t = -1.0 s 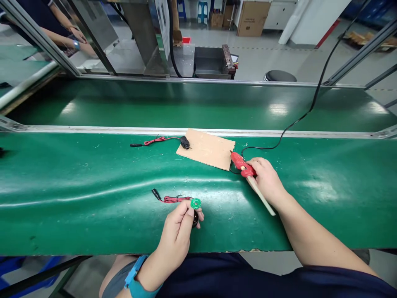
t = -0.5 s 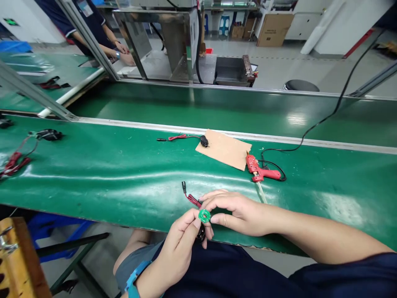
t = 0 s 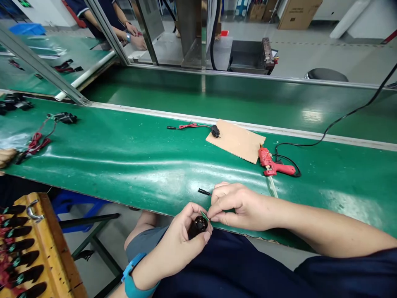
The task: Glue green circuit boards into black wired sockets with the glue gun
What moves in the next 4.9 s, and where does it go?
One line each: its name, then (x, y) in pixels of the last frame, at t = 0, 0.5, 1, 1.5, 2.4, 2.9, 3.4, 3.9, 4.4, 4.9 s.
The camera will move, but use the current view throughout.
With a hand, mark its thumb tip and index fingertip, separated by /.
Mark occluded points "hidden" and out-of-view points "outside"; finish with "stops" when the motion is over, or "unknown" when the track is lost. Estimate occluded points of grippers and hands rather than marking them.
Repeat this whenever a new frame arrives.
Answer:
round green circuit board: (205, 218) (206, 222) (205, 218) (200, 222) (198, 218) (201, 215) (201, 212) (203, 213) (191, 208) (181, 202)
black socket with red and black wires: (198, 225) (201, 225) (202, 219) (199, 222) (197, 216) (199, 214) (200, 212) (200, 210) (191, 207) (180, 202)
left hand: (213, 232)/(209, 222) (210, 232)/(212, 221) (207, 226)/(212, 212) (200, 225)/(205, 220) (200, 220)/(202, 209) (206, 216)/(208, 202) (208, 212)/(209, 208) (207, 214)/(206, 209) (200, 209)/(197, 202) (187, 204)/(186, 197)
right hand: (213, 218)/(209, 224) (218, 227)/(223, 233) (214, 230)/(220, 233) (212, 224)/(219, 231) (204, 232)/(205, 214) (205, 218)/(203, 216) (201, 231)/(203, 215) (201, 197)/(205, 205) (206, 228)/(207, 214) (210, 205)/(207, 207)

